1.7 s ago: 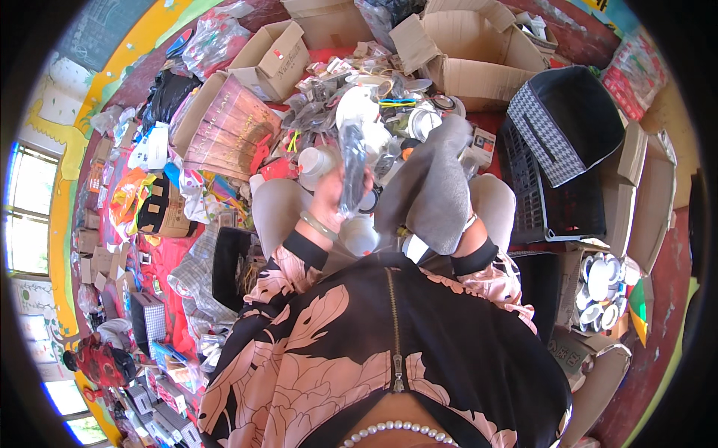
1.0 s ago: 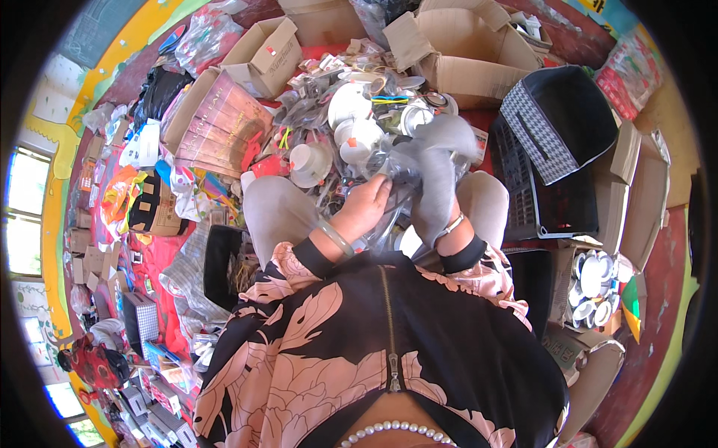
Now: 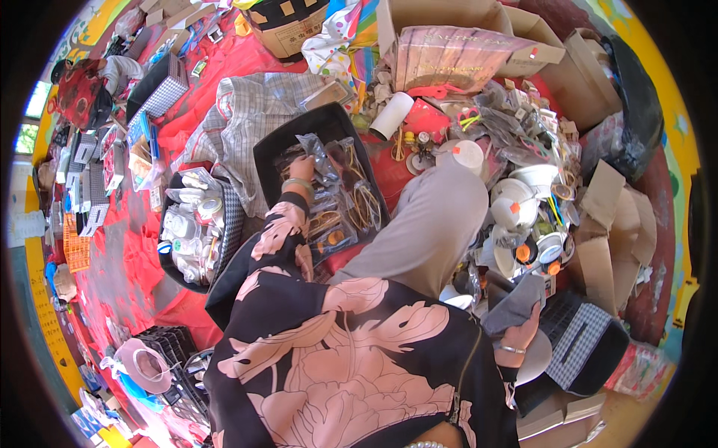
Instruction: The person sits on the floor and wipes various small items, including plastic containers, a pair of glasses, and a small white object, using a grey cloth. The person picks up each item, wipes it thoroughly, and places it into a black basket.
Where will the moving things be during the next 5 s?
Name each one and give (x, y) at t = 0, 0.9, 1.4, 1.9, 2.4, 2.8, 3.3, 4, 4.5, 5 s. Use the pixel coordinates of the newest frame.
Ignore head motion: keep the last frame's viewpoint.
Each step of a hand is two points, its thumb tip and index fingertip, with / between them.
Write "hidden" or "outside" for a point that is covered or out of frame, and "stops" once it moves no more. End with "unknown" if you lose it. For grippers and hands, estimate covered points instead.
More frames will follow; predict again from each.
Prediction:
grey cloth: (514, 305) (512, 294) (508, 302) (556, 304) (565, 346) (564, 354) (555, 303) (562, 331) (553, 321) (548, 307)
dark glasses in clear plastic sleeve: (317, 157) (329, 142) hidden hidden hidden hidden hidden hidden hidden hidden
dark glasses in clear plastic sleeve: hidden hidden hidden hidden (505, 235) (516, 235) (531, 315) (549, 307) (546, 321) (556, 259)
left hand: (311, 156)/(311, 156) (337, 152)/(324, 151) (340, 166)/(335, 165) (366, 103)/(361, 109) (521, 233)/(513, 219) (519, 244)/(515, 235) (533, 332)/(550, 314) (535, 322)/(548, 311) (522, 339)/(553, 314) (559, 256)/(561, 274)
right hand: (539, 303)/(530, 293) (533, 293)/(524, 286) (529, 294)/(521, 287) (583, 327)/(578, 305) (576, 360)/(585, 344) (564, 372)/(575, 353) (534, 316)/(552, 306) (573, 343)/(574, 321) (570, 328)/(577, 314) (534, 308)/(566, 297)

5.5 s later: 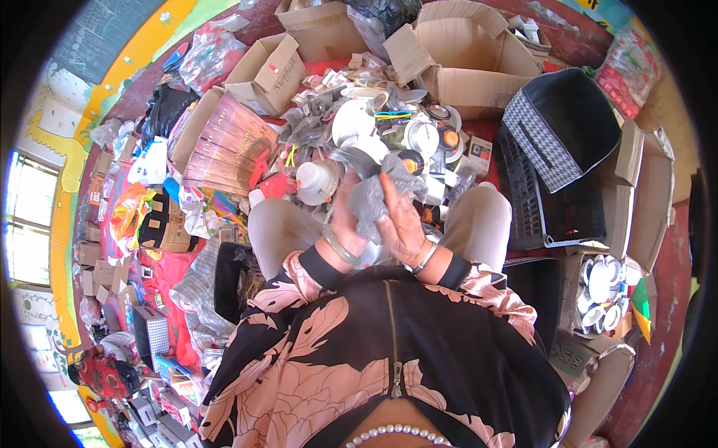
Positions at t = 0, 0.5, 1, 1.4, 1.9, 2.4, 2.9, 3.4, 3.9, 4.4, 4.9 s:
grey cloth: (376, 196) (378, 188) (376, 193) (421, 190) (427, 174) (419, 175) (398, 179) (410, 175) (404, 192) (394, 196) (390, 184)
dark glasses in clear plastic sleeve: (355, 164) (362, 173) (353, 171) (399, 178) (385, 184) (406, 197) (391, 185) (375, 173) (368, 177) (362, 174) (378, 192)
left hand: (357, 174)/(374, 165) (373, 178)/(390, 170) (352, 176)/(374, 165) (380, 169)/(391, 158) (374, 171)/(386, 162) (404, 191)/(401, 167) (381, 187)/(378, 164) (360, 168)/(363, 148) (345, 167)/(350, 150) (344, 165)/(359, 155) (386, 191)/(391, 180)
right hand: (379, 217)/(386, 172) (389, 197)/(389, 163) (379, 208)/(386, 168) (424, 170)/(406, 167) (439, 162)/(418, 160) (424, 171)/(420, 156) (403, 179)/(404, 170) (410, 178)/(396, 179) (414, 175)/(400, 182) (394, 196)/(394, 191) (392, 194)/(415, 155)

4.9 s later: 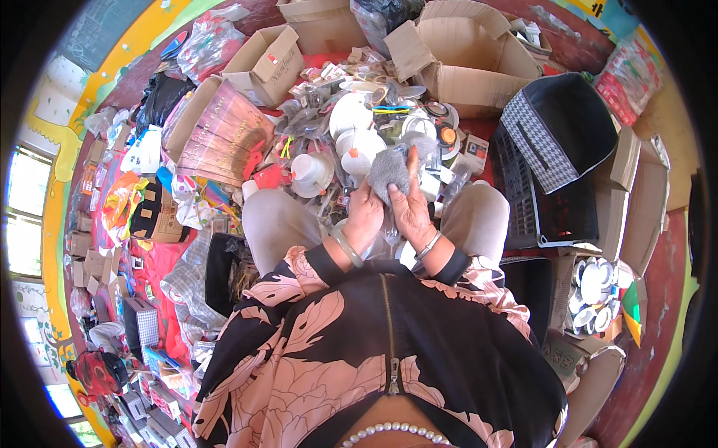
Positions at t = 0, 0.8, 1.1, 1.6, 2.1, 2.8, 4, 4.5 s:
grey cloth: (389, 177) (400, 171) (415, 189) (422, 209) (428, 205) (421, 207) (386, 192) (387, 188)
dark glasses in clear plastic sleeve: (376, 185) (388, 212) (304, 195) (228, 289) (242, 256) (247, 260) hidden hidden
left hand: (385, 185)/(389, 174) (387, 194)/(398, 191) (285, 184)/(307, 182) (218, 295)/(222, 292) (241, 260)/(237, 266) (251, 269)/(250, 268) (276, 159)/(270, 164) (299, 153)/(293, 161)
right hand: (391, 187)/(416, 150) (408, 178)/(406, 163) (446, 160)/(428, 155) (436, 176)/(432, 178) (441, 175)/(436, 182) (434, 179)/(427, 186) (394, 163)/(393, 164) (401, 168)/(397, 170)

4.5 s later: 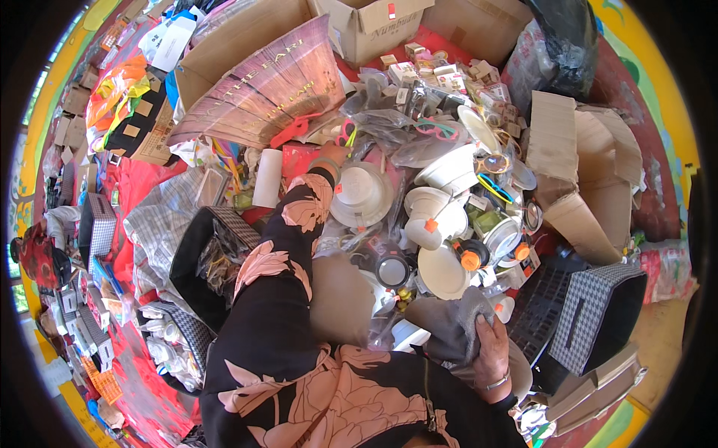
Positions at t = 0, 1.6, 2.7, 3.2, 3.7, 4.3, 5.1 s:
grey cloth: (451, 323) (485, 323) (548, 315) (574, 280) (545, 294) (524, 295) (520, 295)
thin-framed glasses in clear plastic sleeve: hidden (421, 205) (509, 311) (511, 262) hidden hidden (466, 286)
pink and yellow glasses in plastic sleeve: (349, 136) (363, 162) (503, 253) hidden hidden hidden hidden
left hand: (353, 148)/(340, 150) (353, 212)/(359, 177) (504, 252)/(492, 254) (517, 237)/(536, 254) (507, 294)/(525, 278) (497, 278)/(507, 261) (493, 262)/(511, 251)
right hand: (480, 319)/(472, 305) (543, 330)/(528, 303) (564, 314)/(572, 300) (612, 299)/(606, 276) (519, 296)/(572, 275) (514, 295)/(559, 271) (479, 312)/(513, 275)

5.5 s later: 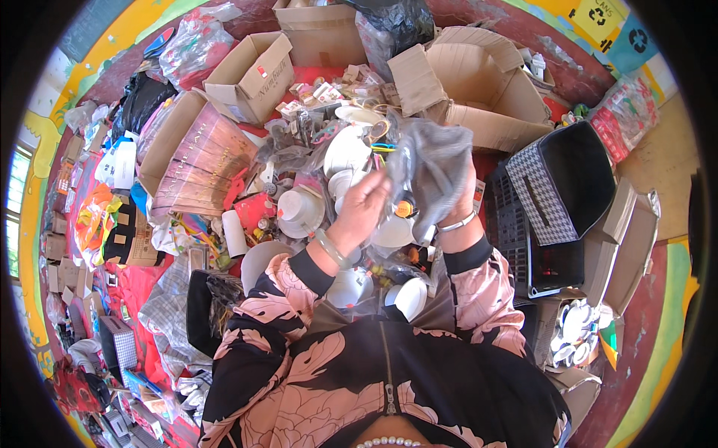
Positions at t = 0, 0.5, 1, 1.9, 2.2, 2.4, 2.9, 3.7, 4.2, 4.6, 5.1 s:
grey cloth: (438, 168) (429, 189) (433, 174) (416, 181) (365, 190) (364, 194) (373, 180) (394, 185) (384, 197) (441, 164) (373, 214)
thin-framed glasses in clear plastic sleeve: (396, 174) (409, 189) (388, 179) (373, 168) (350, 168) (346, 176) (365, 171) (326, 162) (374, 197) (347, 184) (339, 176)
left hand: (386, 186)/(391, 170) (394, 182)/(395, 168) (377, 168)/(398, 169) (363, 161)/(380, 153) (332, 155)/(355, 152) (323, 152)/(348, 147) (353, 167)/(374, 163) (291, 137)/(326, 129) (373, 186)/(389, 177) (307, 144)/(341, 140) (300, 146)/(330, 137)
right hand: (460, 139)/(439, 124) (445, 146)/(424, 152) (475, 144)/(430, 139) (378, 184)/(381, 157) (369, 198)/(368, 170) (371, 211)/(365, 173) (373, 192)/(381, 154) (410, 200)/(408, 150) (376, 182)/(391, 138) (489, 140)/(461, 119) (368, 190)/(363, 167)

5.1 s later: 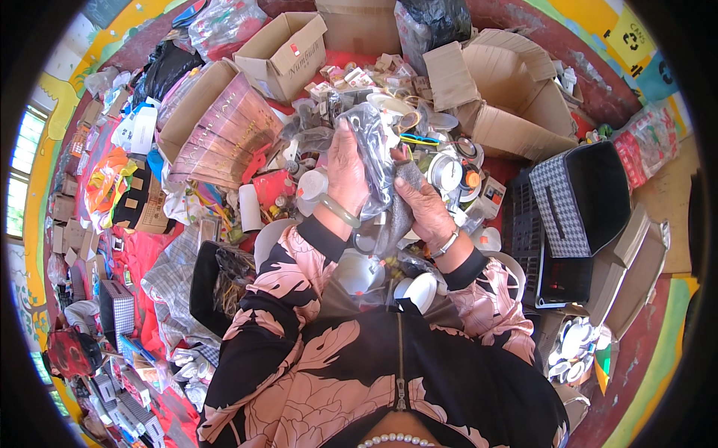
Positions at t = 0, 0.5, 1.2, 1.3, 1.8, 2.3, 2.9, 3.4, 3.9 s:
grey cloth: (402, 202) (437, 170) (400, 179) (406, 179) (422, 205) (409, 204) (443, 248) (442, 251) (439, 262)
thin-framed glasses in clear plastic sleeve: (374, 159) (401, 167) (385, 148) (386, 153) (388, 159) (286, 172) (238, 300) (233, 263) (240, 254)
left hand: (338, 123)/(368, 119) (387, 139)/(403, 130) (381, 149)/(394, 148) (377, 145)/(389, 143) (389, 145)/(400, 129) (296, 191)/(303, 174) (244, 304)/(235, 306) (245, 266)/(242, 269) (256, 254)/(257, 260)
right hand: (401, 178)/(397, 154) (426, 164)/(421, 154) (400, 186)/(404, 154) (407, 177)/(413, 145) (415, 174)/(410, 159) (407, 188)/(402, 176) (447, 212)/(443, 207) (441, 219)/(439, 216) (441, 229)/(439, 226)

